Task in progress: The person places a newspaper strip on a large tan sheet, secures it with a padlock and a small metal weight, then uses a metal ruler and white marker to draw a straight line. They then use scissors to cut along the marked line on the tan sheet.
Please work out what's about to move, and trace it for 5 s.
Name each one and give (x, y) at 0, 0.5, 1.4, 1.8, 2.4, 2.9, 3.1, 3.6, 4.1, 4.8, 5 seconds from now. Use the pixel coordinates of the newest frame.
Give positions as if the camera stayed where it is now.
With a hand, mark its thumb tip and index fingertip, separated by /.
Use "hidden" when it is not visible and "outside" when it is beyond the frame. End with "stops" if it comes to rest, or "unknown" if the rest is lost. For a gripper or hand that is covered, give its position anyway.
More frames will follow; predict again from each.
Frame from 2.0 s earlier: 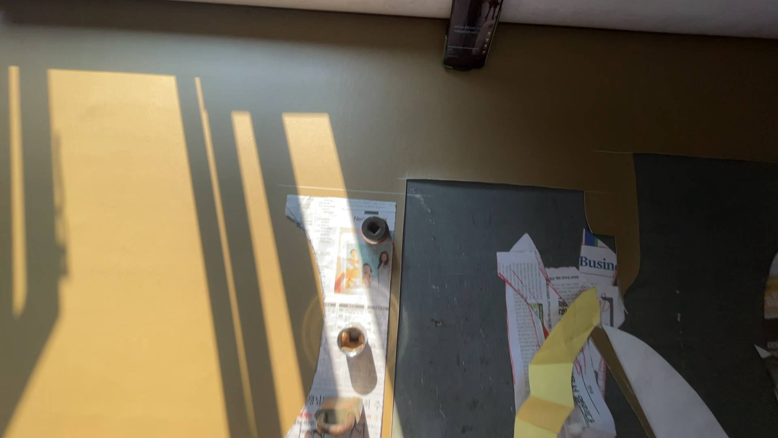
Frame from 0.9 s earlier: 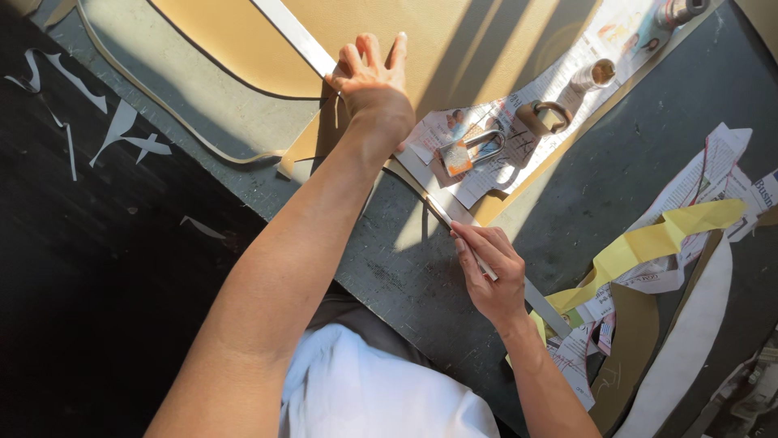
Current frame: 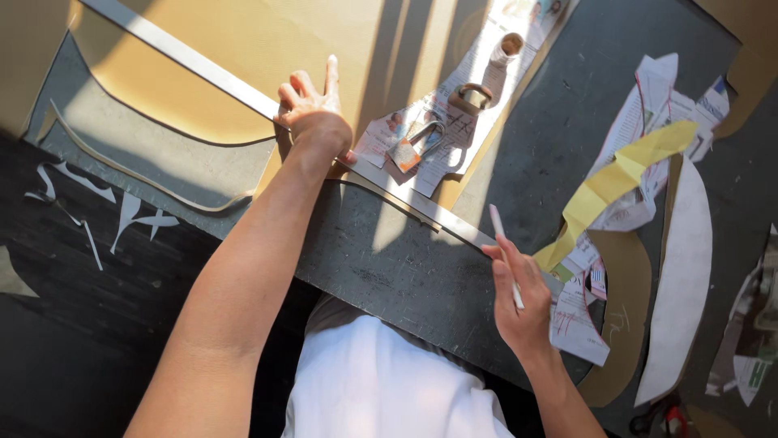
long metal ruler: (277, 112) (298, 124) (292, 132) (306, 149) (198, 35) (369, 35) (373, 26) (381, 18) (373, 27) stops
white marker pen: (507, 257) (471, 255) (488, 281) (494, 236) (389, 252) (292, 271) (280, 265) stops
left hand: (349, 165)/(328, 54) (399, 223)/(420, 201) (393, 228)/(415, 205) (361, 232)/(378, 198) outside (372, 28)/outside (382, 13)/outside outside (393, 1)/outside outside outside
right hand: (497, 265)/(499, 238) (464, 258)/(456, 237) (484, 280)/(478, 258) (459, 255)/(470, 242) (356, 259)/(359, 255) (254, 250)/(286, 241) (243, 248)/(276, 236) (248, 253)/(277, 242) (238, 247)/(271, 233) (241, 249)/(274, 237) (244, 249)/(276, 238)

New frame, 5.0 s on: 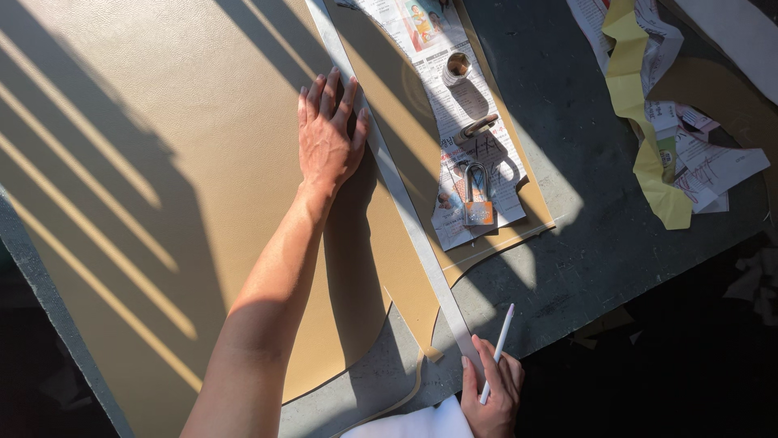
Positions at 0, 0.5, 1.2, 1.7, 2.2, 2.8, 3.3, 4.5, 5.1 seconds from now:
long metal ruler: (378, 147) (379, 145) (382, 148) (381, 148) (390, 156) (403, 152) (392, 114) (402, 197) (613, 127)
white marker pen: (497, 353) (502, 350) (500, 353) (501, 346) (480, 302) (495, 310) (361, 13) hidden (719, 339)
left hand: (363, 114)/(350, 78) (364, 116)/(350, 80) (386, 173)/(349, 78) (386, 171)/(346, 74) (389, 176)/(351, 76) (395, 168)/(354, 67) (394, 167)/(350, 67) (422, 242)/(379, 162) (449, 244)/(446, 220)
right hand: (464, 363)/(477, 336) (467, 363)/(480, 337) (467, 365)/(478, 338) (473, 358)/(485, 329) (477, 311)/(469, 283) (484, 302)/(475, 295) (352, 21)/(354, 4) unknown

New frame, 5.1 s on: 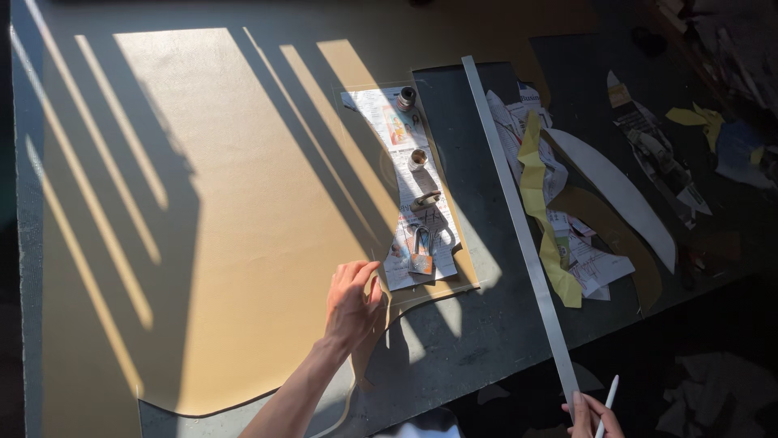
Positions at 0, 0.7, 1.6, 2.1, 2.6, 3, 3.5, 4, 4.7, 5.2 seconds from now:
long metal ruler: (520, 225) (494, 166) stops
white marker pen: (608, 408) (480, 248) (466, 235) (436, 255) (423, 239) (417, 233) (416, 226) (428, 254) (430, 263) (416, 224)
rusty padlock with silver shackle: (422, 254) (422, 254) (428, 228) (418, 214) (418, 214) (418, 214) (418, 214) (418, 214) (418, 214) (429, 223)
left hand: (376, 283)/(375, 264) (427, 284)/(380, 259) (426, 276)/(392, 267) stops
right hand: (579, 393)/(582, 395) (455, 290)/(456, 266) (461, 244)/(442, 230) (427, 258)/(422, 256) (415, 245)/(410, 240) (409, 235)/(404, 230) (408, 231)/(405, 228) (420, 257)/(416, 254) (419, 259)/(415, 257) (409, 232)/(406, 229)

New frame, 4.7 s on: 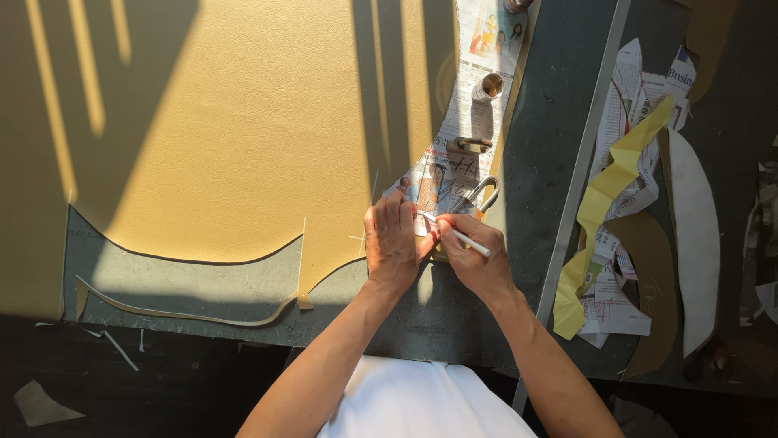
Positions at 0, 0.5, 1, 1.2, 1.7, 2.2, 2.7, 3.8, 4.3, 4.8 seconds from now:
white marker pen: (455, 234) (465, 182) (498, 214) (495, 209) (462, 207) (608, 235) (585, 254) stops
rusty padlock with silver shackle: (475, 202) (474, 203) (473, 203) (473, 198) (455, 184) (437, 209) stops
red and black scissors: (708, 363) (708, 363) (708, 363) (708, 363) (708, 363) (708, 363) (708, 363) (708, 363) (722, 375) (692, 381)
left hand: (436, 229)/(409, 202) (439, 229)/(409, 202) (440, 227)/(410, 201) (439, 227)/(410, 201) (433, 229)/(414, 200) (440, 232)/(406, 200) (435, 234)/(410, 198) (431, 265)/(438, 272) (448, 265)/(453, 273) (455, 264)/(464, 269)
right hand: (442, 215)/(440, 209) (449, 181)/(449, 175) (477, 199)/(478, 180) (470, 216)/(483, 192) (443, 219)/(453, 192) (590, 248)/(605, 214) (629, 277)/(639, 256) (681, 359)/(714, 357) (686, 341)/(732, 344) (675, 367)/(710, 369)

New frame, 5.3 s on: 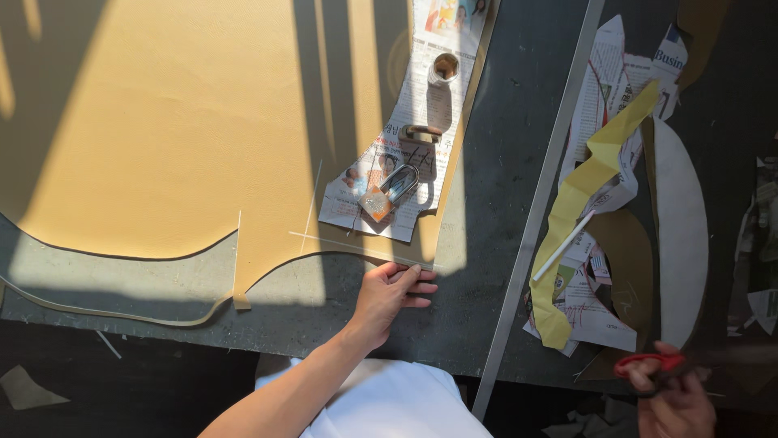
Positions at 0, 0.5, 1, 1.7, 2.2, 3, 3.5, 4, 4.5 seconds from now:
red and black scissors: (650, 366) (492, 289) (474, 286) (458, 281) (439, 279) (403, 270) (383, 266) (373, 267) (384, 276)
left hand: (415, 267)/(424, 269) (419, 280)/(425, 282) (419, 282)/(425, 285) (418, 289)/(425, 291) (421, 290)/(426, 294) (420, 293)/(426, 295) (419, 295)/(425, 296) (426, 297)/(422, 300) (417, 306)/(422, 302)
right hand: (640, 377)/(656, 349) (531, 341)/(514, 318) (509, 338)/(497, 314) (493, 334)/(490, 313) (473, 332)/(470, 312) (438, 325)/(439, 307) (419, 320)/(424, 303) (410, 318)/(409, 300) (415, 330)/(419, 310)

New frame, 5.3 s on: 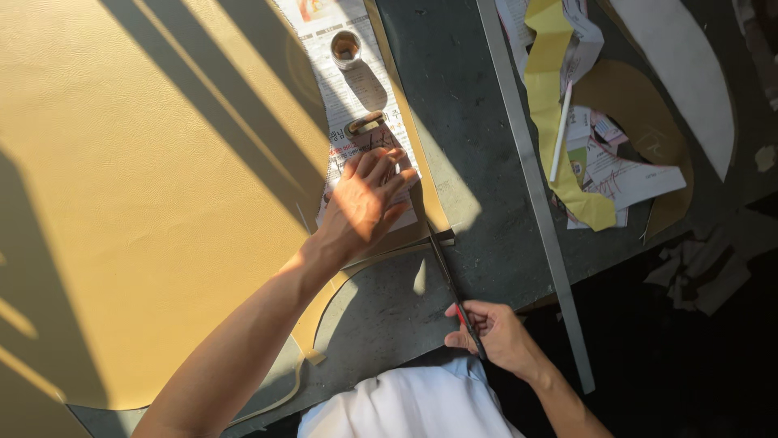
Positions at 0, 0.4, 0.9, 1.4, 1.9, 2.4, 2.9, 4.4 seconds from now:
red and black scissors: (455, 296) (454, 289) (452, 290) (445, 281) (429, 281) (401, 283) (370, 272) (362, 231)
left hand: (405, 209)/(413, 171) (406, 213)/(417, 169) (405, 216)/(416, 174) (406, 208)/(416, 175) (403, 191)/(412, 175) (401, 188)/(405, 175) (391, 188)/(407, 173) (393, 177)/(414, 158)
right hand: (447, 341)/(448, 318) (443, 334)/(447, 310) (441, 333)/(446, 311) (431, 329)/(440, 312) (416, 316)/(419, 303) (380, 310)/(383, 300) (345, 291)/(345, 288) (333, 239)/(326, 243)

